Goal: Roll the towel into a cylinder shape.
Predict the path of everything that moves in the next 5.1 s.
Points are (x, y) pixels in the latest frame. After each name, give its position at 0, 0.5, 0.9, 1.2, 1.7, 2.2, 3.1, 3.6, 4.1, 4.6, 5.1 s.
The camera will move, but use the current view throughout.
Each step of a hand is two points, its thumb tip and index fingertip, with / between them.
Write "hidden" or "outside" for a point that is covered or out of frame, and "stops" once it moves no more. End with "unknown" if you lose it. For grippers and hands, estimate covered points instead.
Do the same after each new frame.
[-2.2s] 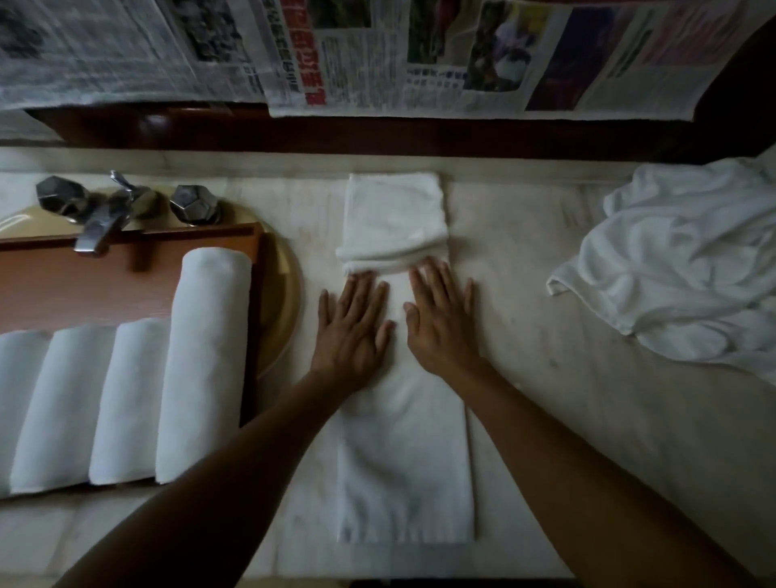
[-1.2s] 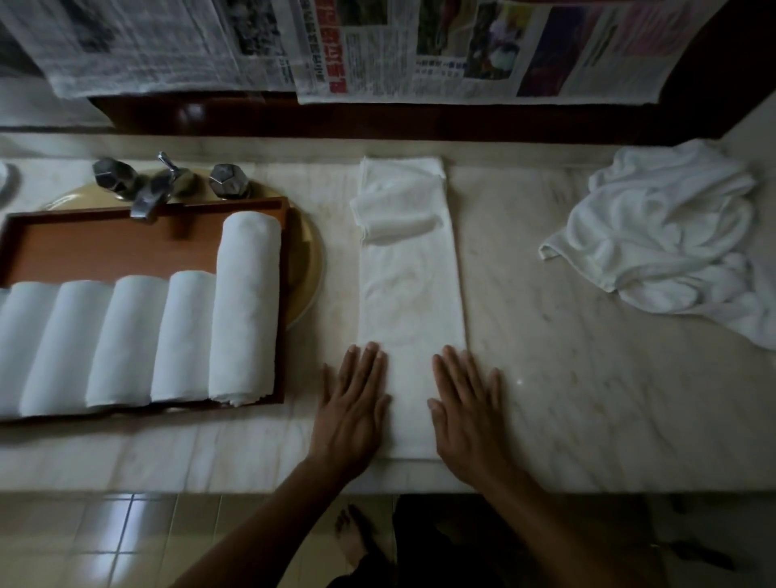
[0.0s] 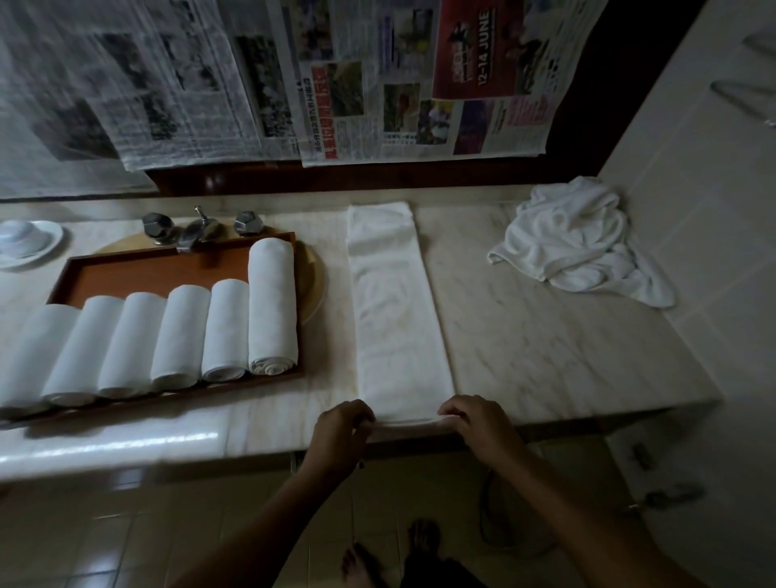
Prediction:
left hand: (366, 423)/(374, 423) (371, 427)/(382, 419) (373, 463)/(388, 430) (374, 439)/(385, 423) (371, 422)/(375, 413) (374, 433)/(382, 429) (371, 413)/(372, 405) (366, 424)/(381, 411) (370, 432)/(382, 408) (369, 404)/(378, 398) (387, 445)/(399, 395)
right hand: (441, 416)/(439, 415) (438, 430)/(430, 425) (450, 432)/(426, 416) (454, 417)/(430, 410) (449, 412)/(440, 402) (456, 425)/(433, 417) (451, 407)/(439, 402) (451, 419)/(428, 406) (444, 414)/(422, 396) (445, 412)/(425, 396) (435, 425)/(414, 395)

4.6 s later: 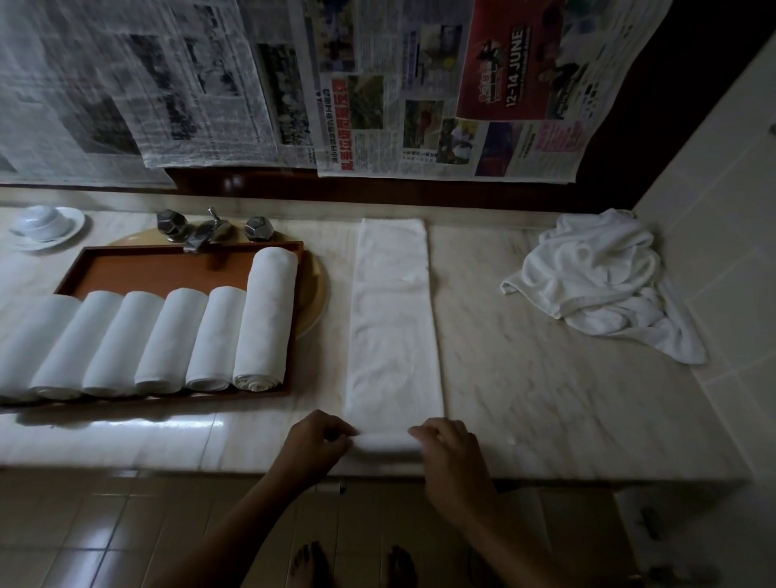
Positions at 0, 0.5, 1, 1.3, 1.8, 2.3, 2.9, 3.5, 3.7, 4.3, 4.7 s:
white hand towel: (394, 342) (395, 337) (398, 350) (398, 354) (398, 352) (398, 345) (398, 361) (399, 354) (399, 348) (398, 366) (397, 362)
left hand: (350, 437)/(360, 431) (363, 483)/(384, 428) (350, 476)/(371, 442) (352, 460)/(364, 455) (360, 441)/(361, 422) (372, 450)/(380, 408) (373, 466)/(361, 447) (374, 454)/(372, 427) (378, 467)/(384, 427) (367, 463)/(374, 456) (398, 472)/(396, 436)
right hand: (430, 455)/(411, 435) (417, 467)/(401, 431) (434, 480)/(406, 446) (421, 455)/(414, 447) (419, 486)/(405, 446) (410, 458)/(414, 417) (418, 471)/(420, 453) (416, 476)/(399, 437) (414, 466)/(400, 427) (409, 462)/(408, 434) (410, 425)/(411, 421)

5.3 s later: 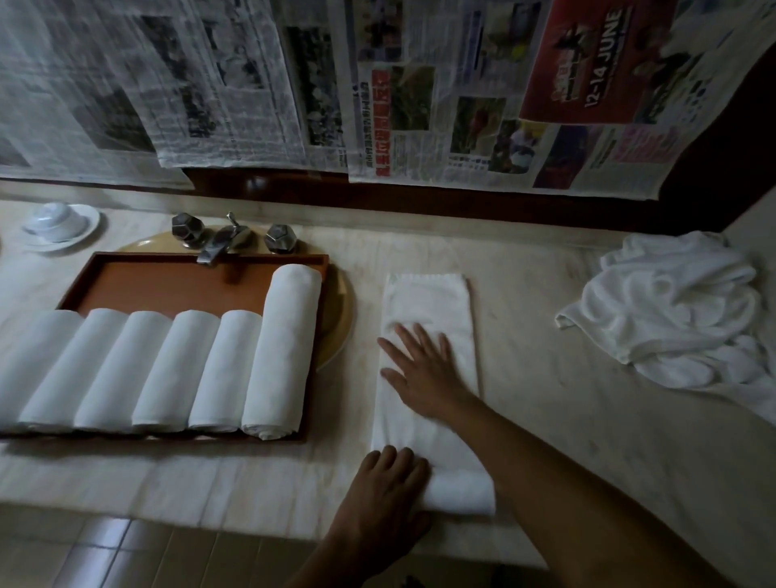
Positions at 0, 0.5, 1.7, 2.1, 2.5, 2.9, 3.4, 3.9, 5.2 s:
white hand towel: (430, 406) (426, 401) (423, 428) (422, 427) (421, 420) (422, 399) (420, 421) (422, 428) (416, 454)
left hand: (435, 523)/(428, 478) (431, 519)/(422, 476) (391, 547)/(396, 499) (376, 519)/(381, 487) (376, 486)/(368, 480) (405, 521)/(405, 461) (393, 516)/(392, 453) (390, 497)/(380, 467) (396, 521)/(385, 487)
right hand: (386, 370)/(385, 339) (391, 308)/(393, 286) (465, 560)/(447, 508) (459, 519)/(448, 491) (447, 526)/(430, 497) (438, 514)/(434, 459) (434, 520)/(433, 458) (448, 503)/(449, 473) (430, 529)/(439, 480)

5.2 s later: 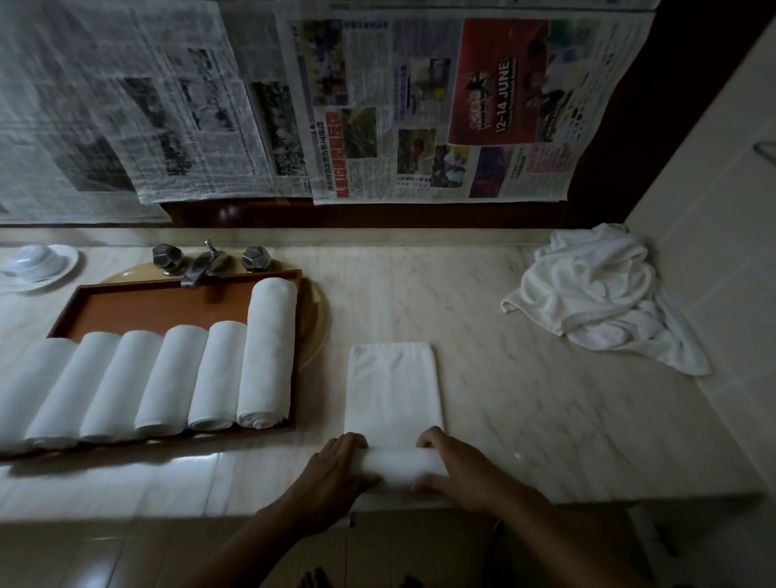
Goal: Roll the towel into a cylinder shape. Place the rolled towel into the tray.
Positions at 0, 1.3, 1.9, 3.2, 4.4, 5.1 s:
white hand towel: (394, 424) (393, 409) (394, 457) (372, 411) (375, 419) (217, 465)
left hand: (381, 479)/(370, 455) (382, 455)/(380, 402) (367, 496)/(359, 463) (351, 408)/(340, 403) (362, 411)/(352, 411) (187, 451)/(195, 438)
right hand: (411, 484)/(416, 446) (413, 453)/(405, 403) (421, 487)/(424, 451) (398, 437)/(379, 382) (402, 438)/(382, 394) (257, 424)/(272, 426)

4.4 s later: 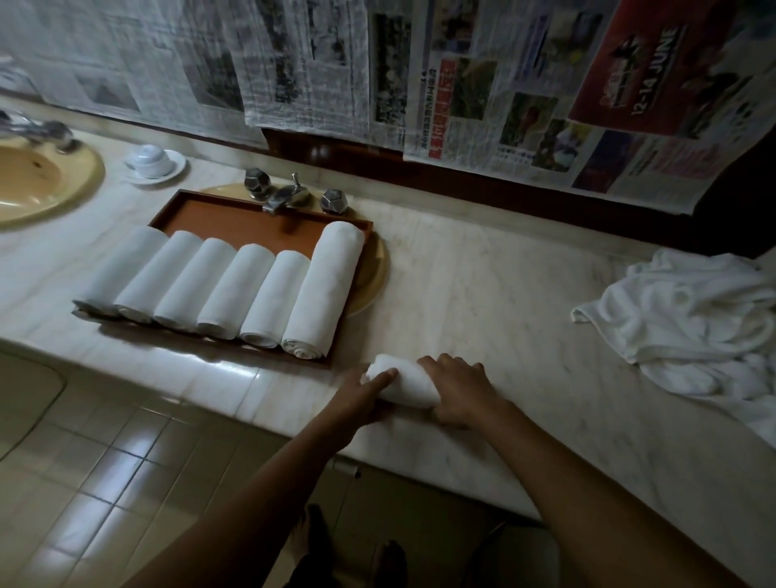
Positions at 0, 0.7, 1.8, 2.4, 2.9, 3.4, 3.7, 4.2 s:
white hand towel: (407, 382) (283, 372) (181, 229) (211, 237) (199, 228) (196, 229) (190, 224) (192, 221)
left hand: (397, 370)/(387, 369) (235, 351)/(244, 343) (125, 193)/(139, 209) (174, 188)/(173, 204) (148, 200)/(146, 208) (143, 197)/(143, 203) (125, 195)/(130, 197) (141, 219)/(149, 214)
right hand: (428, 410)/(420, 363) (300, 347)/(312, 356) (199, 191)/(199, 203) (231, 187)/(249, 202) (221, 216)/(227, 234) (219, 213)/(233, 226) (222, 222)/(230, 220) (257, 279)/(254, 272)

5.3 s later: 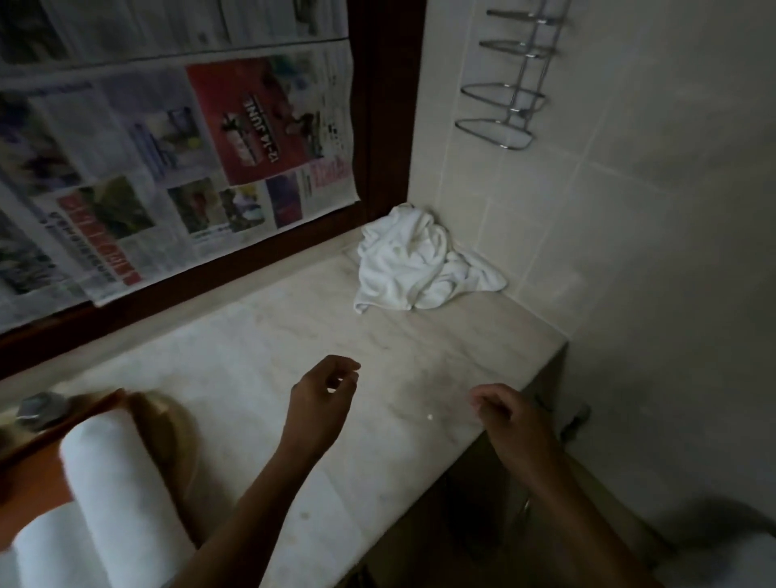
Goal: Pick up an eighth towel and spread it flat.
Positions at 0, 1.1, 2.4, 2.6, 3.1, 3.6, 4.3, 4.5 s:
white hand towel: (403, 258) (392, 280) (422, 437) (407, 465) (363, 487) (372, 449) (381, 504) (385, 514)
left hand: (352, 378)/(359, 374) (369, 277)/(354, 267) (362, 404)/(373, 425) (380, 385)/(378, 401) (406, 478)/(379, 449) (305, 458)/(301, 453) (367, 489)/(370, 445) (362, 496)/(350, 505)
right hand: (478, 404)/(467, 397) (407, 231)/(410, 229) (451, 354)/(457, 352) (447, 421)/(421, 347) (438, 357)/(423, 367) (440, 344)/(441, 360) (414, 459)/(415, 457) (413, 441)/(435, 451)

